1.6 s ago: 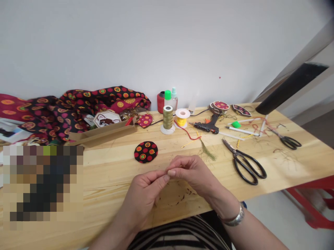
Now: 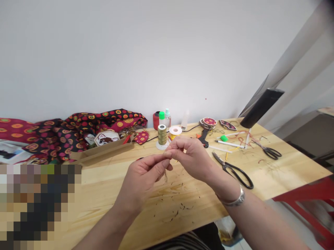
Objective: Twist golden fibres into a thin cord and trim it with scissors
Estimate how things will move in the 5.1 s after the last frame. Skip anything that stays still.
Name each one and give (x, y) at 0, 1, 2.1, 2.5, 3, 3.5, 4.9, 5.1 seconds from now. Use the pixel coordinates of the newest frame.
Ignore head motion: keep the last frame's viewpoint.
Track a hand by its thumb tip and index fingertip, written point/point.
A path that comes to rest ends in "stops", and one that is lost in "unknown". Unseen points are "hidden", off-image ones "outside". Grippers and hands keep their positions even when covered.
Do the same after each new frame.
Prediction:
bunch of golden fibres: (167, 167) (158, 165) (155, 165) (155, 165) (165, 184) (160, 192) (157, 195) (156, 195)
left hand: (169, 161)/(172, 156) (160, 164)/(163, 161) (144, 158)/(144, 154) (140, 161)/(139, 157) (133, 173)/(136, 160) (160, 191)/(169, 178) (160, 185)/(162, 186) (160, 184)/(161, 185)
right hand: (167, 151)/(170, 161) (166, 149)/(158, 142) (164, 168)/(161, 174) (171, 164)/(171, 169) (165, 180)/(165, 186) (166, 186)/(164, 196) (231, 173)/(234, 170) (234, 176)/(234, 170)

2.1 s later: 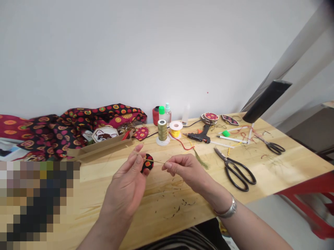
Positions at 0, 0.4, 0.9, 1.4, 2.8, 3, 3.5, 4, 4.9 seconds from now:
large black-handled scissors: (233, 168) (233, 168) (233, 168) (233, 168) (233, 167) (233, 167) (216, 202) (190, 207) (184, 202)
bunch of golden fibres: (156, 162) (155, 161) (166, 181) (161, 188) (158, 192) (157, 192) (157, 190) (157, 187) (158, 187)
left hand: (143, 154)/(143, 150) (139, 157)/(139, 153) (132, 170)/(134, 157) (161, 188)/(170, 174) (161, 182)/(163, 182) (160, 181)/(162, 182) (160, 180)/(163, 181) stops
right hand: (165, 164)/(162, 170) (171, 161)/(172, 165) (166, 177)/(165, 183) (167, 183)/(166, 193) (233, 169)/(236, 165) (236, 172)/(236, 166) (207, 217)/(197, 188) (183, 218)/(187, 221) (176, 209)/(177, 217)

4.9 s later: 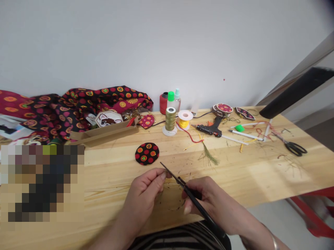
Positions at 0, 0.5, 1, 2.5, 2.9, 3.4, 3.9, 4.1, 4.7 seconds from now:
large black-handled scissors: (192, 197) (192, 194) hidden (250, 165) stops
bunch of golden fibres: (164, 179) (162, 176) (148, 162) (171, 173) (174, 172) (174, 174) (176, 173) (175, 173) (174, 174)
left hand: (166, 174)/(171, 173) (166, 168)/(169, 169) (150, 155)/(150, 156) (171, 170)/(178, 179) (175, 171)/(179, 178) (175, 173)/(179, 184) (177, 176)/(182, 181) (177, 175)/(181, 181) (170, 173)/(180, 178)

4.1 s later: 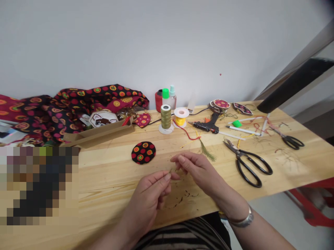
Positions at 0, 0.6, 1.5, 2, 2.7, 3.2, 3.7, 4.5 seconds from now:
bunch of golden fibres: (171, 172) (169, 173) (171, 171) (158, 182) (152, 172) (161, 165) stops
left hand: (172, 174)/(176, 179) (166, 171)/(175, 176) (173, 175)/(173, 182) (163, 169)/(163, 169) (156, 164)/(156, 163) (163, 162)/(163, 159) (165, 163)/(165, 159) (165, 165)/(167, 159)
right hand: (177, 159)/(171, 163) (174, 167)/(175, 175) (178, 162)/(176, 165) (182, 162)/(179, 166) (175, 167)/(173, 173) (167, 167)/(166, 172) (167, 168)/(166, 173) (170, 165)/(168, 160)

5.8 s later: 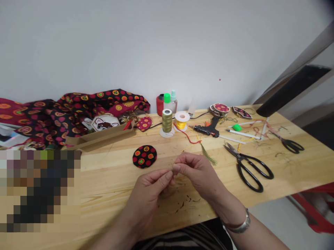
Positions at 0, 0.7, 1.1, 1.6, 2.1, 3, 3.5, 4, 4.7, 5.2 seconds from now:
bunch of golden fibres: (173, 171) (171, 168) (172, 168) (172, 167) (159, 162) (145, 159) (133, 158) (142, 168) (158, 168) (158, 164)
left hand: (174, 172)/(177, 181) (171, 169)/(176, 175) (173, 171)/(176, 170) (172, 172)/(174, 168) (159, 161)/(159, 157) (144, 152)/(145, 146) (112, 157)/(110, 159) (145, 157)/(145, 155) (162, 165)/(163, 163) (160, 164)/(165, 162)
right hand: (173, 166)/(176, 172) (173, 164)/(177, 169) (172, 162)/(176, 168) (172, 160)/(172, 165) (165, 162)/(153, 154) (164, 162)/(162, 168) (174, 138)/(174, 144) (161, 151)/(156, 149) (156, 159)/(157, 167) (160, 152)/(164, 160)

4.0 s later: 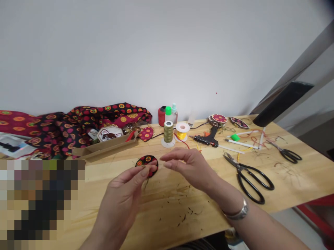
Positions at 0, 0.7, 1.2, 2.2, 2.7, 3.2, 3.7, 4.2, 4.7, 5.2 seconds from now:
bunch of golden fibres: (147, 178) (161, 178) (162, 174) (114, 181) (134, 215) (141, 177) (169, 181) (175, 185) (166, 180) (160, 179)
left hand: (149, 168)/(149, 165) (165, 175)/(166, 173) (163, 175)/(168, 173) (119, 181)/(112, 195) unknown
right hand: (165, 162)/(160, 160) (160, 169)/(161, 177) (164, 162)/(167, 170) (165, 137)/(165, 144) (192, 49)/(190, 56) (216, 184)/(203, 175) (169, 181)/(164, 173) (170, 177)/(173, 181) (173, 167)/(162, 162) (163, 183)/(159, 187)

